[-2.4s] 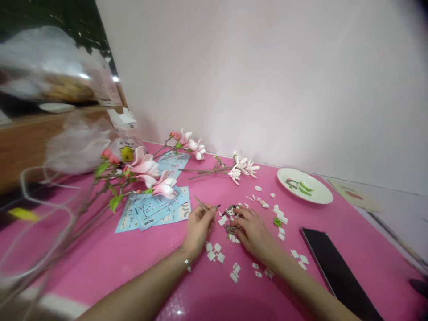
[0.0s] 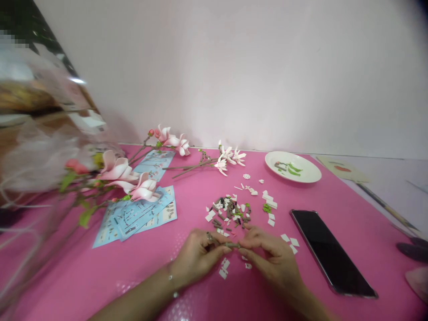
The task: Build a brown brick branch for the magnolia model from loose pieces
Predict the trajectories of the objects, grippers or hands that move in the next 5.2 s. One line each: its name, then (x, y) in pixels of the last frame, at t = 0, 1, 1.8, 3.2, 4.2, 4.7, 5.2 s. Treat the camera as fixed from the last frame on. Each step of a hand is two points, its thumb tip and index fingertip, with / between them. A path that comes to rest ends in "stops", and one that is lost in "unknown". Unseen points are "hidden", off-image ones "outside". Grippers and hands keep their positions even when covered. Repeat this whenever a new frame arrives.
brown brick branch: (219, 243) (224, 238) (224, 241) (219, 248) (179, 210) (183, 212) (205, 228)
brown cylindrical connector: (237, 246) (238, 242) (237, 244) (236, 249) (195, 201) (198, 206) (220, 226)
left hand: (232, 247)/(239, 250) (227, 243)/(223, 253) (227, 246)/(224, 257) (232, 254)/(236, 251) (197, 200)/(199, 202) (203, 204)/(203, 209) (225, 231)/(223, 229)
right hand: (239, 248)/(237, 249) (239, 243)/(236, 242) (240, 243)/(237, 248) (240, 250)/(238, 249) (222, 216)/(221, 223) (214, 205)/(214, 210) (239, 234)/(233, 236)

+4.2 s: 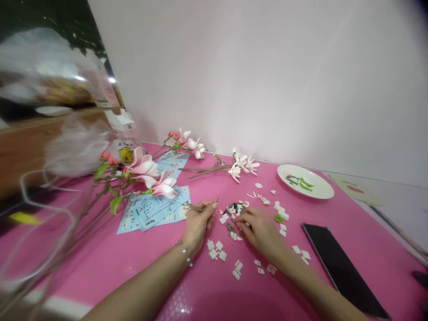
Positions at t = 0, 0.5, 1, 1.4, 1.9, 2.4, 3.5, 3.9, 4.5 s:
brown brick branch: (199, 210) (203, 211) (224, 229) (231, 240) (234, 246) (234, 245) (235, 248) stops
brown cylindrical connector: (214, 202) (217, 208) (239, 229) (245, 244) (246, 249) (246, 249) (247, 252) stops
small black connector pin: hidden hidden (250, 238) (255, 244) (253, 249) (253, 250) (254, 252) (255, 251) (253, 254)
left hand: (217, 202)/(217, 205) (222, 206)/(221, 211) (244, 233)/(241, 232) (245, 246)/(246, 246) (244, 251)/(247, 251) (245, 252)/(248, 253) (247, 253)/(249, 254) (244, 254)/(249, 256) (246, 259)/(246, 262)
right hand: (238, 220)/(236, 227) (229, 209)/(228, 214) (256, 239)/(250, 240) (260, 244)/(258, 248) (259, 247)/(256, 250) (258, 250)/(258, 250) (257, 253)/(254, 251) (260, 250)/(259, 251) (259, 252)/(256, 256)

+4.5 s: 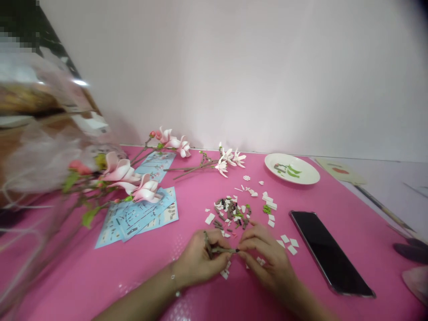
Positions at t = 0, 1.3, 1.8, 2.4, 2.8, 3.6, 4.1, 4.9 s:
brown brick branch: (218, 250) (190, 220) (205, 229) (218, 242) (219, 244) (220, 247) (220, 249) (228, 242)
brown cylindrical connector: (231, 251) (206, 212) (220, 226) (232, 243) (232, 245) (233, 249) (235, 250) (243, 247)
small black connector pin: (237, 251) (210, 211) (225, 224) (237, 243) (238, 246) hidden hidden hidden
brown cylindrical connector: hidden (232, 205) (253, 224) (245, 244) (244, 246) (241, 250) (244, 250) (252, 246)
left hand: (230, 257)/(230, 261) (210, 213)/(207, 219) (224, 229)/(222, 230) (231, 245)/(233, 247) (231, 248)/(235, 250) (230, 253)/(237, 254) (233, 253)/(235, 258) (225, 236)/(226, 252)
right hand: (243, 248)/(240, 253) (236, 201)/(235, 204) (253, 227)/(250, 222) (247, 244)/(244, 245) (247, 245)/(243, 245) (245, 251)/(241, 245) (247, 247)/(249, 254) (255, 246)/(255, 248)

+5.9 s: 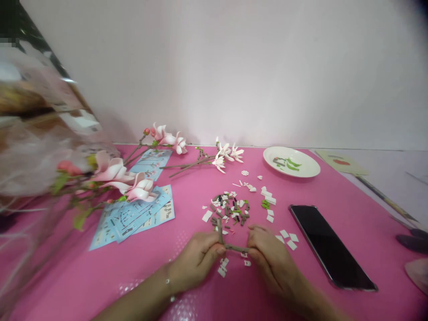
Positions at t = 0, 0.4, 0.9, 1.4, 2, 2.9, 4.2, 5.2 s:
brown brick branch: (225, 246) (225, 244) (225, 239) (224, 250) (219, 255) (184, 223) (182, 221) (182, 221)
brown cylindrical connector: (241, 250) (240, 248) (246, 242) (244, 251) (238, 256) hidden hidden hidden
brown cylindrical connector: (249, 250) (248, 249) (256, 242) (254, 249) (246, 256) hidden hidden hidden
left hand: (226, 245)/(221, 260) (224, 242)/(217, 261) (221, 235)/(212, 256) (228, 254)/(221, 266) (232, 261)/(228, 271) (206, 215)/(208, 219) (203, 211)/(204, 217) (203, 210)/(205, 215)
right hand: (252, 249)/(253, 263) (251, 245)/(253, 259) (259, 238)/(262, 252) (259, 246)/(257, 259) (249, 253)/(248, 263) (254, 228)/(246, 221) (251, 231)/(243, 234) (249, 227)/(248, 231)

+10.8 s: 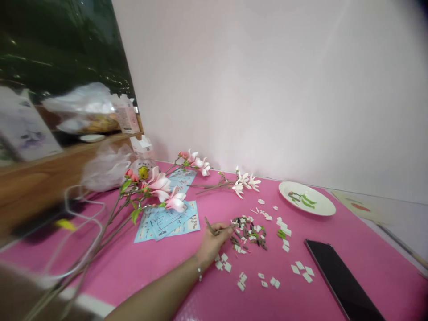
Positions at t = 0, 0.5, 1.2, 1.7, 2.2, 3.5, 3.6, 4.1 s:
brown brick branch: (215, 232) (212, 228) (206, 221) (194, 194) (223, 218) (231, 242) (231, 240) (232, 245)
short brown branch piece: hidden hidden (259, 281) (240, 250) (257, 240) (252, 247) (253, 247) (256, 253)
left hand: (233, 227)/(231, 234) (229, 222)/(229, 233) (218, 213)/(221, 221) (205, 186)/(207, 188) (241, 217)/(237, 230) (247, 243)/(250, 243) stops

